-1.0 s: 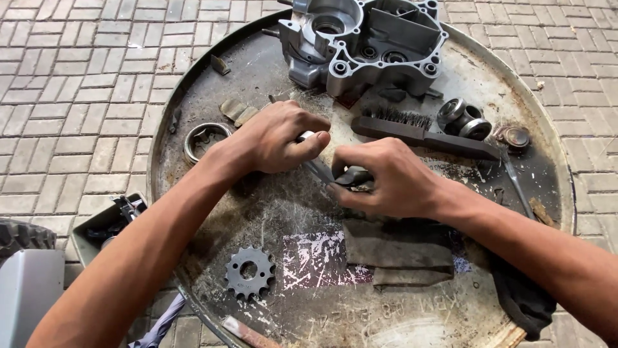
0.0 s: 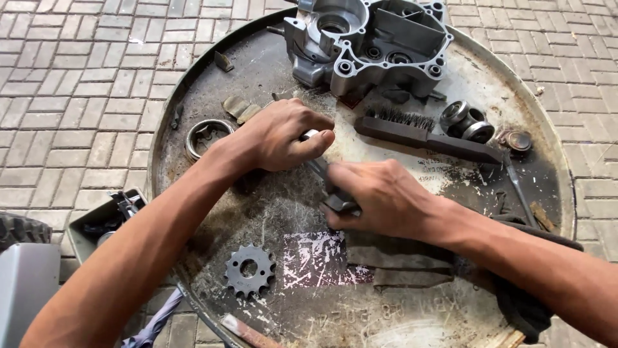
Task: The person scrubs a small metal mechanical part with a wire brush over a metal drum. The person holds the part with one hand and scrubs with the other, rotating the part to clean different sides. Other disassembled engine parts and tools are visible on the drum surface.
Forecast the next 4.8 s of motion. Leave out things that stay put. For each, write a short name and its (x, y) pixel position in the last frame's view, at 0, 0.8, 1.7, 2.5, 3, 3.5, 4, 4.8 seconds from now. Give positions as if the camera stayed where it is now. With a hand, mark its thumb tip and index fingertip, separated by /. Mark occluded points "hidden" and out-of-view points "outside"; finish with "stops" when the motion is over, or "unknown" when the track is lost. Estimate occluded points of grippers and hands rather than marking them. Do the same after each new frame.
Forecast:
dark folded piece of sandpaper: (341, 201) (357, 170) (364, 172) (350, 193) (356, 188) (347, 192) (346, 191) (354, 167)
right hand: (327, 214)/(337, 193) (338, 186)/(344, 166) (348, 183)/(349, 170) (334, 215)/(343, 193) (344, 200)/(338, 176) (332, 204)/(343, 185) (332, 199)/(345, 181) (334, 178)/(345, 158)

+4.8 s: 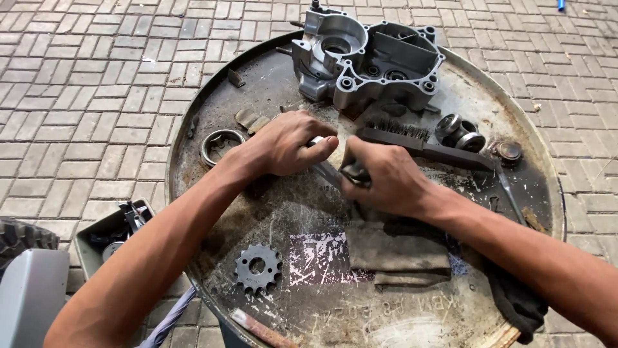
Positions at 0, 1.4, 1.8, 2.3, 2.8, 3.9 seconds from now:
dark folded piece of sandpaper: (355, 174) (353, 179) (344, 194) (342, 187) (352, 167) (347, 173)
left hand: (337, 142)/(321, 157) (338, 143)/(317, 157) (337, 141)/(316, 157) (336, 141)/(314, 156) (339, 152)/(316, 161) (339, 134)/(336, 149)
right hand: (337, 184)/(347, 166) (340, 193)/(340, 177) (327, 208)/(343, 190) (327, 200)/(336, 188) (338, 180)/(338, 165) (331, 189)/(336, 171)

